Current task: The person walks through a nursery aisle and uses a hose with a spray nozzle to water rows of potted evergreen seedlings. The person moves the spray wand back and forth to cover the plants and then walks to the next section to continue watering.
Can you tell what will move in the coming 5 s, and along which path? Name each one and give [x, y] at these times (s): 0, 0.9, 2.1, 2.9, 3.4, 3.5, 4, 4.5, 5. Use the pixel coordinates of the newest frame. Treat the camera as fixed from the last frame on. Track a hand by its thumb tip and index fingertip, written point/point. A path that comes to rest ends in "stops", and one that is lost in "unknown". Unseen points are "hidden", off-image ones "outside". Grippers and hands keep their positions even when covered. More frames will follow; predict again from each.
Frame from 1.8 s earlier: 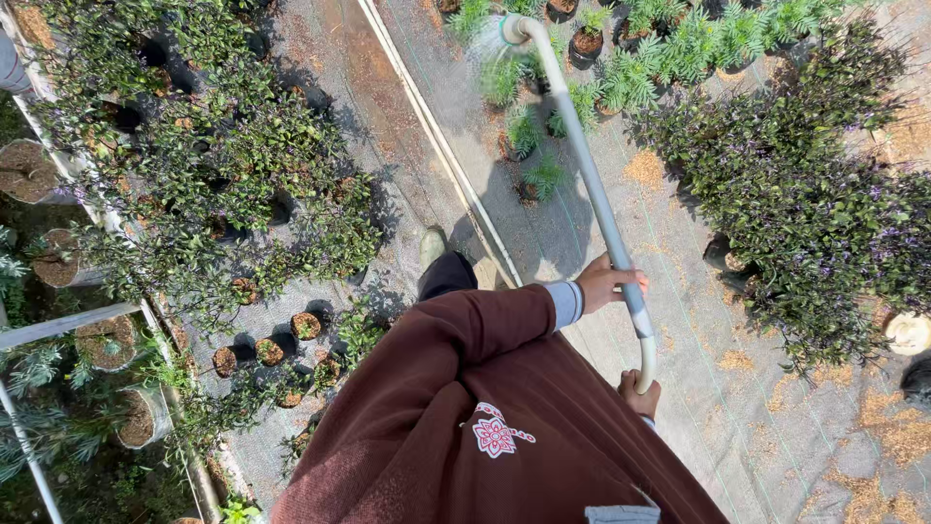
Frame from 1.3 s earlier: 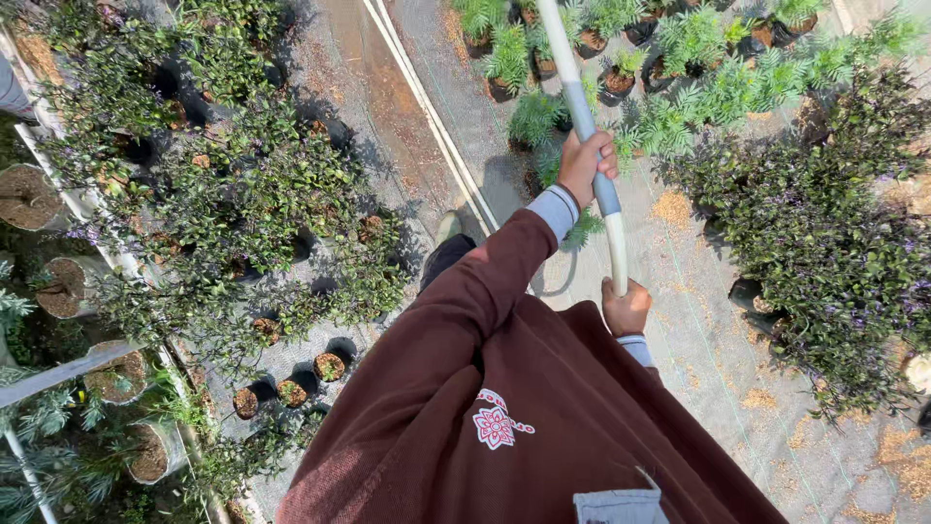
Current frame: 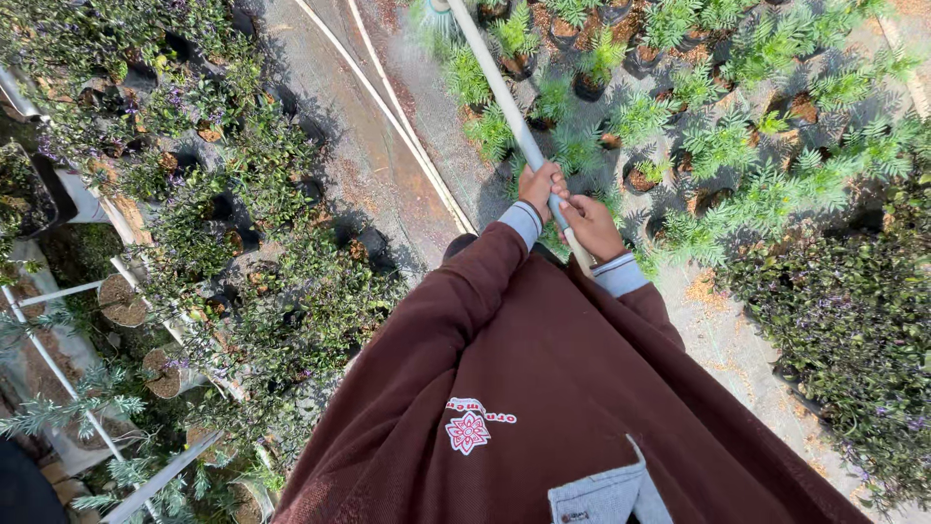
grey spray wand with hose: [509, 109] [566, 123] [561, 118] [589, 110] [600, 119] [601, 121] [594, 124] [608, 126] [628, 118]
left hand: [557, 165]/[552, 167] [566, 169]/[568, 177] [513, 188]/[518, 188] [499, 197]/[505, 196] [491, 191]/[497, 192] [492, 190]/[497, 191] [503, 188]/[509, 191] [512, 179]/[519, 180] [605, 166]/[606, 187]
right hand: [564, 204]/[560, 210] [607, 204]/[597, 206] [605, 206]/[596, 204] [611, 193]/[603, 191] [616, 191]/[607, 188] [617, 191]/[608, 190] [616, 202]/[606, 199] [625, 200]/[614, 196] [628, 198]/[618, 194]

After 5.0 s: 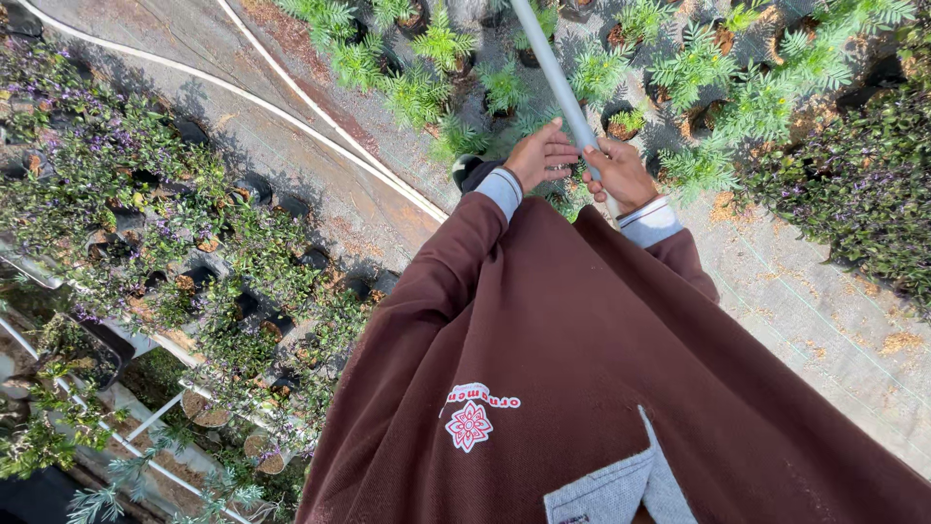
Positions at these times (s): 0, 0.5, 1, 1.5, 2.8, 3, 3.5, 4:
grey spray wand with hose: [553, 70] [548, 70] [577, 65] [605, 39] [653, 53] [642, 32] [675, 57] [668, 59]
left hand: [557, 121]/[568, 139] [587, 132]/[585, 141] [604, 133]/[599, 138] [625, 94]/[618, 99] [635, 122]/[626, 123] [636, 125]/[626, 124] [682, 123]/[672, 120] [681, 118]/[670, 117]
right hand: [585, 151]/[576, 150] [590, 161]/[581, 167] [608, 215]/[613, 217] [612, 211]/[615, 227] [623, 230]/[618, 243] [610, 230]/[614, 246] [638, 240]/[643, 248] [644, 237]/[647, 248]

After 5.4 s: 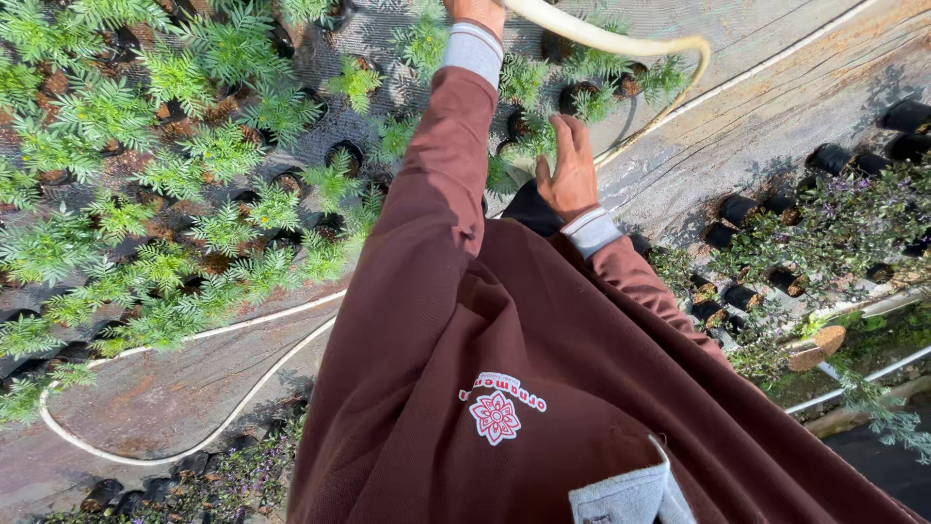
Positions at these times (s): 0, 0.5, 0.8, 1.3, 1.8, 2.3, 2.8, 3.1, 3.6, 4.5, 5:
grey spray wand with hose: hidden outside outside outside outside outside outside outside outside [499, 10] outside
right hand: [544, 161]/[555, 116] [537, 180]/[535, 145] [531, 186]/[526, 159] [524, 174]/[514, 154] [522, 190]/[517, 178] [501, 99]/[492, 69] [490, 56]/[482, 28] [503, 58]/[495, 29] [526, 26]/[550, 12] outside outside

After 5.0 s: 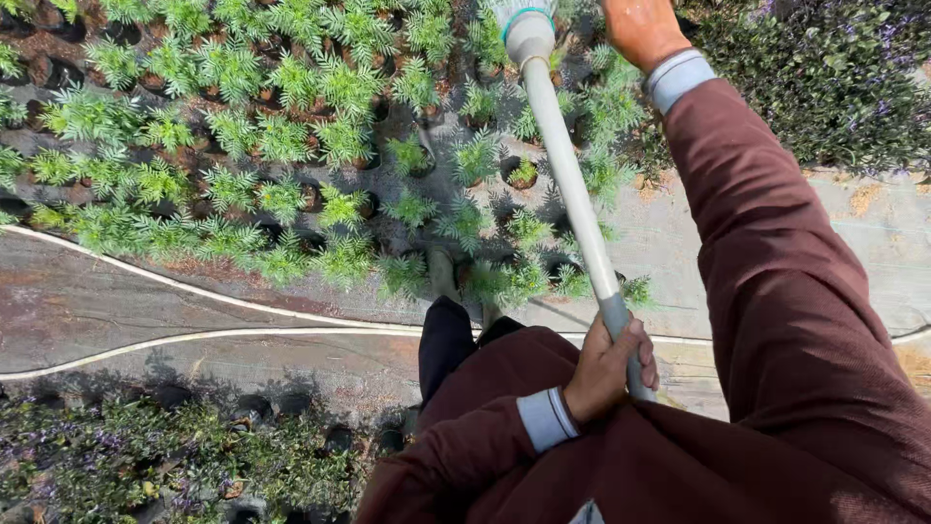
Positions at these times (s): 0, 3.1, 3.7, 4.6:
grey spray wand with hose: [570, 182] hidden [535, 97] [526, 96]
left hand: [634, 324]/[633, 328] [415, 352]/[421, 344] [420, 322]/[428, 314] [415, 319]/[422, 310]

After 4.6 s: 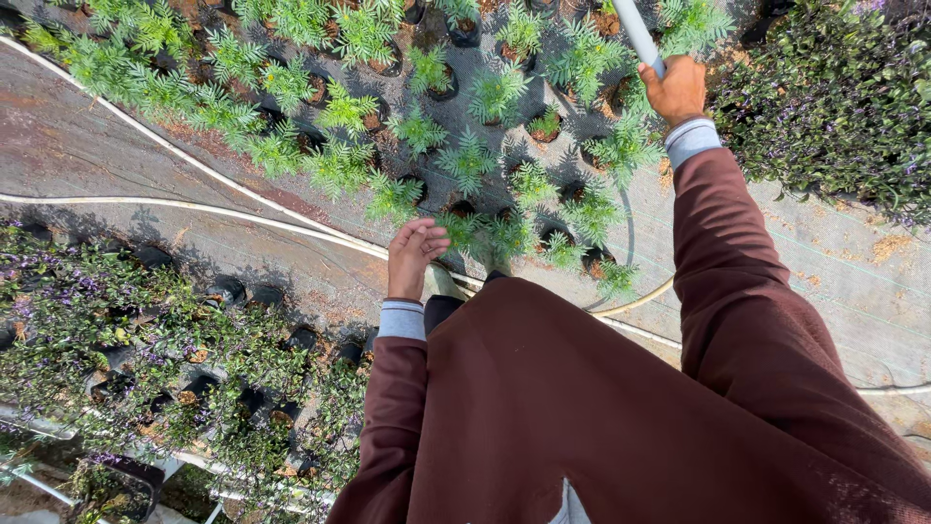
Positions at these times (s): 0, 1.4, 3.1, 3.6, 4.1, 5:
grey spray wand with hose: [631, 22] [616, 25] [691, 171] [638, 47] [636, 41] [647, 71]
left hand: [421, 228]/[431, 222] [419, 234]/[429, 227] [402, 313]/[410, 306] [503, 297]/[510, 287] [538, 317]/[542, 305] [571, 275]/[572, 267]
right hand: [642, 66]/[656, 76] [643, 89]/[659, 96] [672, 167]/[691, 162] [670, 115]/[688, 114] [673, 105]/[687, 103] [674, 160]/[686, 164]

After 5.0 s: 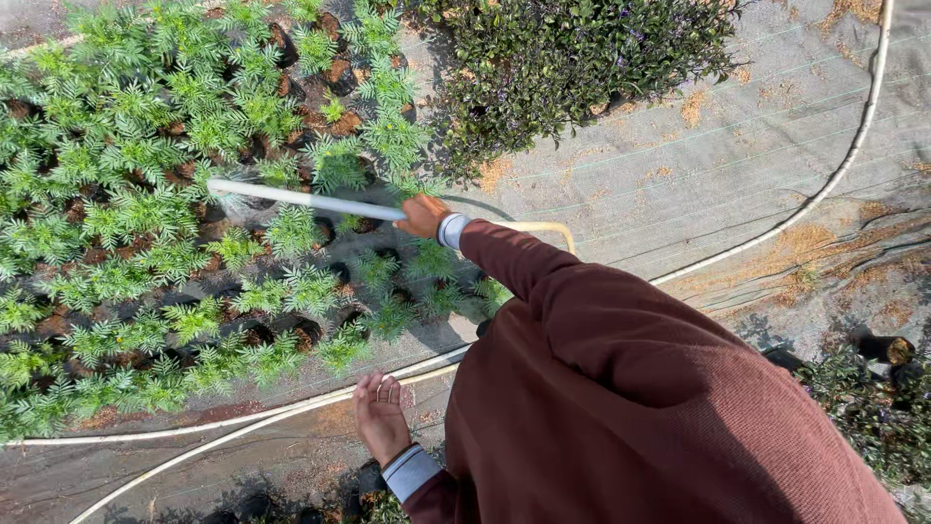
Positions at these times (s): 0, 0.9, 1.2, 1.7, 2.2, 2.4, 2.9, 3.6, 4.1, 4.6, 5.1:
grey spray wand with hose: [313, 201] [309, 216] [305, 231] [300, 224] [271, 253] [260, 271] [247, 290] [246, 269] [219, 280] [196, 291] [229, 311]
left hand: [363, 389]/[367, 377] [365, 400]/[368, 385] [361, 414]/[363, 401] [360, 428]/[362, 413] [357, 422]/[356, 407] [355, 417]/[353, 403] [310, 291]/[324, 279] [294, 251]/[300, 257] [300, 262]/[306, 265] [274, 265]/[280, 271] [259, 281]/[263, 291]
right hand: [396, 225]/[411, 216] [398, 224]/[406, 214] [394, 230]/[402, 218] [380, 230]/[390, 218] [360, 248]/[373, 234] [342, 266]/[360, 250] [341, 290]/[344, 284] [330, 170]/[326, 151] [274, 337]/[282, 326] [292, 330]/[264, 313] [293, 294]/[272, 274]

